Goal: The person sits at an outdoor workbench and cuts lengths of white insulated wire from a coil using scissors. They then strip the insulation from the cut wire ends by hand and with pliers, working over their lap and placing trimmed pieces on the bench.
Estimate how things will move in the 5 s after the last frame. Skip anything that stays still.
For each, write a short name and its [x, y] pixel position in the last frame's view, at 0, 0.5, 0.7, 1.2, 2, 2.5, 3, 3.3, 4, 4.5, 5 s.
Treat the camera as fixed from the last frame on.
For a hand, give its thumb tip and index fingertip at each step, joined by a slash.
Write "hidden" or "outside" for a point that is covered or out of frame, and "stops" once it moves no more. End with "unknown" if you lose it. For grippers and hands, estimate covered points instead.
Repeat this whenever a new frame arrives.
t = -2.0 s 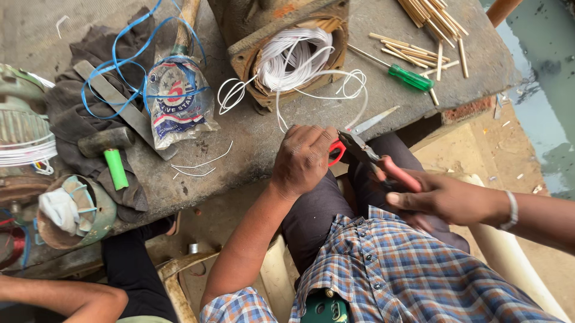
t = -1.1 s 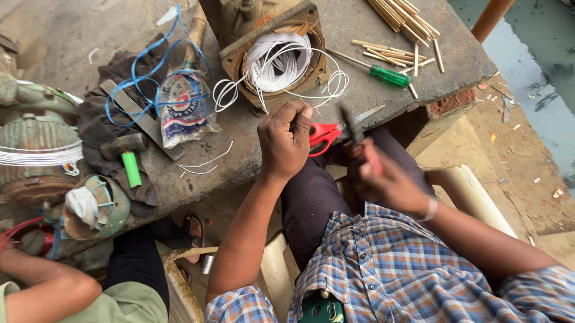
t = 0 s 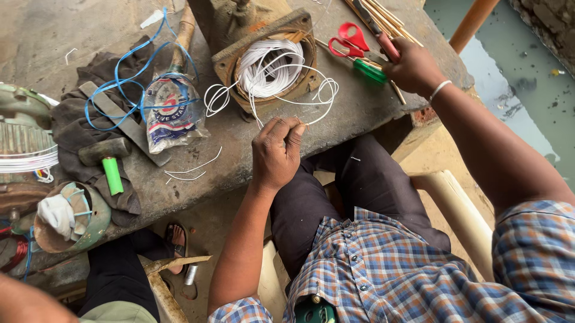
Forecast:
red and black handled pliers: [380, 36] [399, 127] [411, 131] [410, 69] [365, 161] [365, 159] [361, 159] [353, 149] [345, 153] [344, 150] [331, 128]
white insulated wire: [329, 106] [332, 106] [334, 108] [334, 108] [341, 112] [330, 119] [339, 107] [331, 100] [331, 101] [331, 100] [321, 86]
left hand: [303, 123]/[300, 124] [305, 127]/[303, 126] [307, 127]/[304, 126] [306, 128]/[305, 127] [309, 147]/[313, 138] [311, 154]/[314, 151] [311, 147]/[311, 138] [308, 143]/[305, 131] [308, 136]/[306, 129] [306, 134]/[303, 128] [292, 117]/[293, 119]
right hand: [378, 64]/[385, 40] [392, 152]/[370, 146] [396, 164]/[388, 144] [370, 85]/[372, 84] [387, 169]/[392, 181] [385, 160]/[402, 186] [377, 185]/[376, 171] [366, 176]/[358, 148] [356, 178]/[347, 172] [352, 179]/[342, 146] [338, 151]/[324, 108]

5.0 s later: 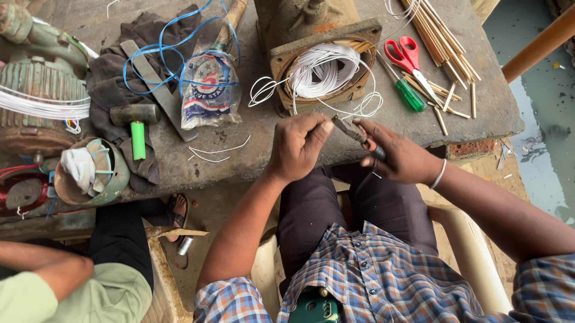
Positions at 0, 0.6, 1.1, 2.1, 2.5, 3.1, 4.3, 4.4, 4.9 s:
red and black handled pliers: [362, 140] [386, 178] [387, 168] [369, 182] [361, 178] [362, 174] [333, 118] [335, 118] [379, 183]
white insulated wire: [368, 99] [375, 116] [377, 113] [378, 122] [374, 120] [375, 118] [356, 63] [356, 63] [381, 115]
left hand: [330, 123]/[329, 125] [340, 138]/[337, 132] [333, 151]/[341, 143] [335, 151]/[339, 139] [339, 145]/[339, 135] [342, 142]/[340, 134] [308, 89]/[315, 105] [308, 88]/[315, 106] [341, 136]/[342, 135]
right hand: [364, 165]/[360, 119] [399, 202]/[389, 183] [410, 172]/[404, 186] [382, 201]/[366, 208] [364, 205]/[352, 204] [362, 203]/[353, 199] [322, 140]/[326, 98] [323, 139]/[328, 98] [385, 211]/[374, 203]

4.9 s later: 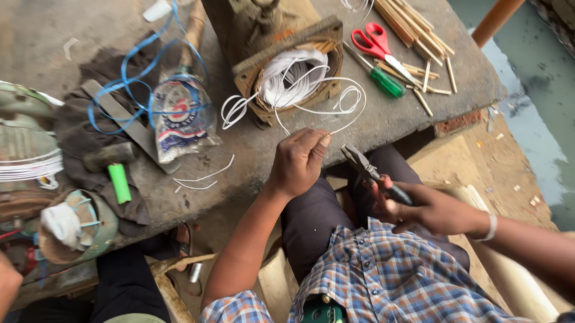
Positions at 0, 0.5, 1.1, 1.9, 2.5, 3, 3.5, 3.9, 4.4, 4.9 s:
red and black handled pliers: [375, 176] [370, 165] [360, 158] [341, 114] [383, 173] [375, 163] [366, 166] [365, 171] [360, 171] [378, 174]
white insulated wire: [361, 109] [365, 110] [356, 104] [341, 74] [365, 109] [369, 103] [365, 103] [365, 105] [364, 109] [366, 113]
left hand: [326, 138]/[327, 136] [329, 147]/[329, 134] [325, 141]/[322, 135] [301, 110]/[308, 127] [331, 138]/[330, 129] [332, 135]/[333, 122] [330, 136]/[332, 121] [325, 141]/[332, 124] [321, 142]/[330, 124] [327, 143]/[328, 130]
right hand: [386, 203]/[373, 196] [384, 191]/[385, 194] [365, 185]/[359, 147] [341, 131]/[332, 91] [402, 199]/[394, 191] [400, 174]/[369, 184] [385, 184]/[354, 187] [394, 178]/[353, 189] [389, 173]/[344, 191] [393, 187]/[374, 197]

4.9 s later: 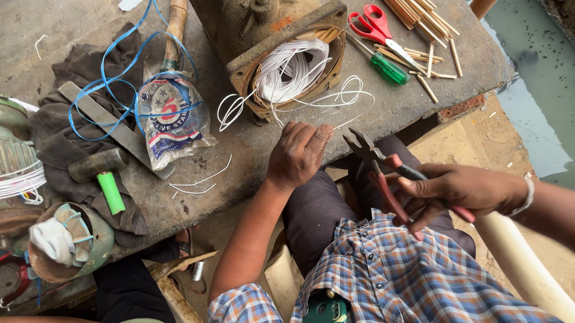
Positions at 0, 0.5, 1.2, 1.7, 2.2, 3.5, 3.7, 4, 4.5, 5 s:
red and black handled pliers: [382, 165] [379, 161] [337, 111] [329, 98] [378, 159] [379, 154] [377, 157] [377, 153] [365, 157] [349, 120]
white insulated wire: [368, 103] [369, 102] [336, 64] [325, 53] [368, 97] [358, 110] [358, 115] [363, 104] [365, 95] [344, 66]
left hand: [328, 137]/[329, 123] [329, 140]/[330, 125] [300, 111]/[312, 122] [286, 101]/[300, 117] [332, 130]/[331, 121] [320, 139]/[328, 126] [322, 144]/[330, 131] [322, 142]/[331, 128] [331, 136]/[333, 122] [316, 111]/[322, 106]
right hand: [399, 179]/[379, 188] [392, 178]/[393, 190] [332, 135]/[323, 86] [333, 121]/[327, 75] [393, 186]/[377, 174] [391, 162]/[401, 180] [387, 182]/[380, 176] [383, 183]/[378, 164] [371, 189]/[366, 174] [349, 148]/[346, 108]

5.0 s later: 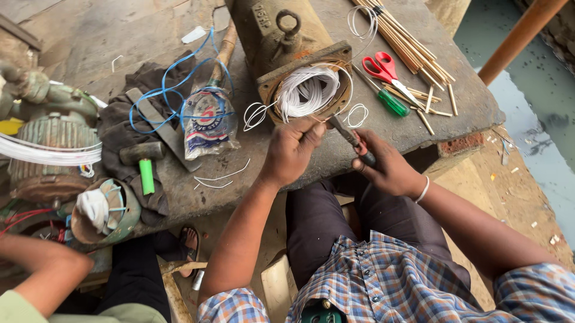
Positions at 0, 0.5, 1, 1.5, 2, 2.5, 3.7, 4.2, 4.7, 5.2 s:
red and black handled pliers: [355, 143] [360, 166] [361, 166] [367, 156] [366, 157] [362, 158] [367, 162] [367, 162] [367, 152] [356, 147]
white insulated wire: [349, 92] [364, 104] [366, 106] [360, 105] [360, 104] [359, 103] [363, 102] [363, 103] [363, 100] [359, 94]
left hand: [323, 126]/[329, 124] [334, 137]/[335, 128] [336, 141]/[335, 132] [336, 140]/[335, 137] [336, 141]/[329, 134] [331, 140]/[327, 125] [337, 133]/[339, 143] [330, 141]/[332, 126] [334, 140]/[331, 132] [328, 131]/[328, 127]
right hand: [353, 167]/[354, 132] [358, 194]/[357, 179] [356, 191]/[360, 164] [366, 180]/[371, 145] [361, 182]/[365, 148] [358, 184]/[362, 149] [363, 190]/[365, 155] [362, 190]/[365, 156] [366, 177]/[367, 142] [352, 171]/[353, 126]

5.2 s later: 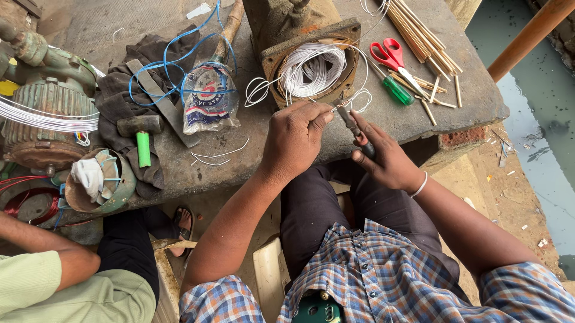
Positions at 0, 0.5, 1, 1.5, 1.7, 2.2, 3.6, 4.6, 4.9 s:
red and black handled pliers: [357, 134] [360, 147] [360, 148] [378, 154] [383, 153] [388, 142] [348, 133] [365, 162] [380, 171]
white insulated wire: [365, 76] [368, 82] [370, 82] [377, 99] [380, 98] [371, 98] [351, 100] [376, 108] [377, 107]
left hand: [330, 112]/[331, 108] [332, 116]/[331, 113] [334, 118]/[333, 112] [339, 130]/[337, 126] [338, 134]/[338, 129] [332, 131]/[331, 125] [316, 137]/[312, 134] [337, 138]/[337, 133] [338, 138]/[341, 127]
right hand: [351, 157]/[355, 112] [360, 175]/[359, 146] [362, 178]/[353, 160] [390, 179]/[384, 181] [402, 166]/[403, 180] [388, 164]/[382, 119] [360, 142]/[353, 108] [364, 184]/[369, 154] [377, 193]/[380, 170]

